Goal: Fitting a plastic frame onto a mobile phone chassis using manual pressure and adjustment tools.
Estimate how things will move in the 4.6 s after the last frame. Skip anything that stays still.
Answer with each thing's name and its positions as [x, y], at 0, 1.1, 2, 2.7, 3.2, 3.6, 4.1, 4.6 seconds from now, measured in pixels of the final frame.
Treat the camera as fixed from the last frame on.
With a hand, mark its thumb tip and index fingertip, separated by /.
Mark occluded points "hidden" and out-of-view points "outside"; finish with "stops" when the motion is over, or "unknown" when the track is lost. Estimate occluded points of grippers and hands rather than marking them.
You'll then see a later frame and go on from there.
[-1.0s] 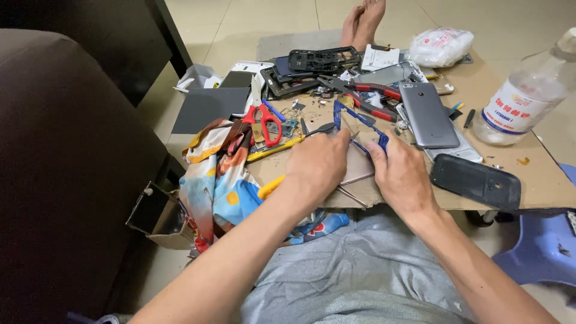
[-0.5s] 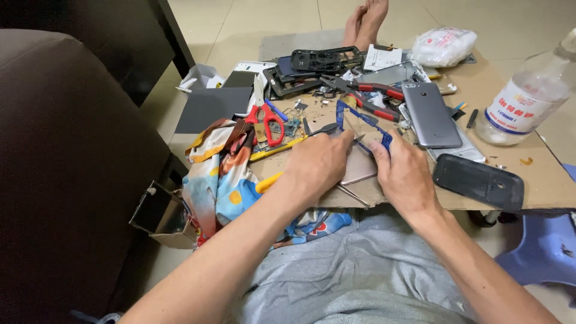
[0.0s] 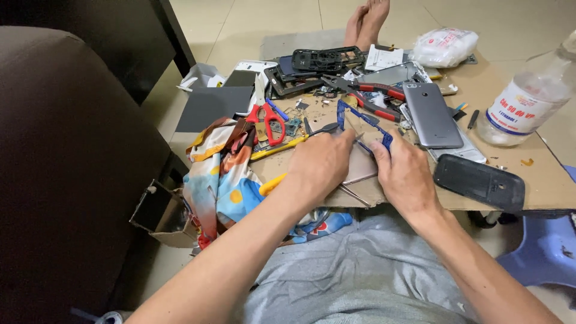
blue plastic phone frame: [364, 121] [364, 119] [364, 119] [366, 116] [364, 116] [364, 115] [366, 114] [371, 110]
right hand: [374, 139]/[377, 149] [373, 137]/[379, 149] [371, 139]/[379, 149] [375, 137]/[380, 145] [373, 137]/[379, 148] [374, 138]/[380, 145] [375, 134]/[382, 135] [387, 133]/[383, 148]

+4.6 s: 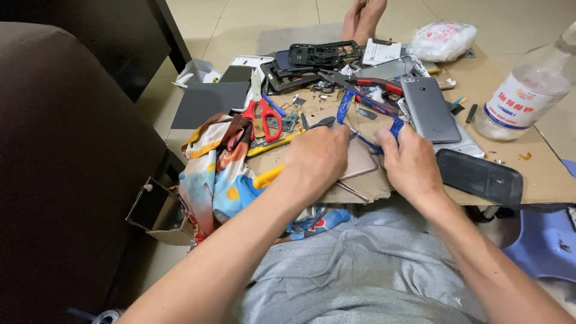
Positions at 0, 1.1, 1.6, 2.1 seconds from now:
blue plastic phone frame: [370, 108] [365, 112] [364, 113] [360, 115]
right hand: [385, 131]/[382, 146] [379, 132]/[382, 136] [375, 134]/[385, 130] [370, 136]/[376, 143]

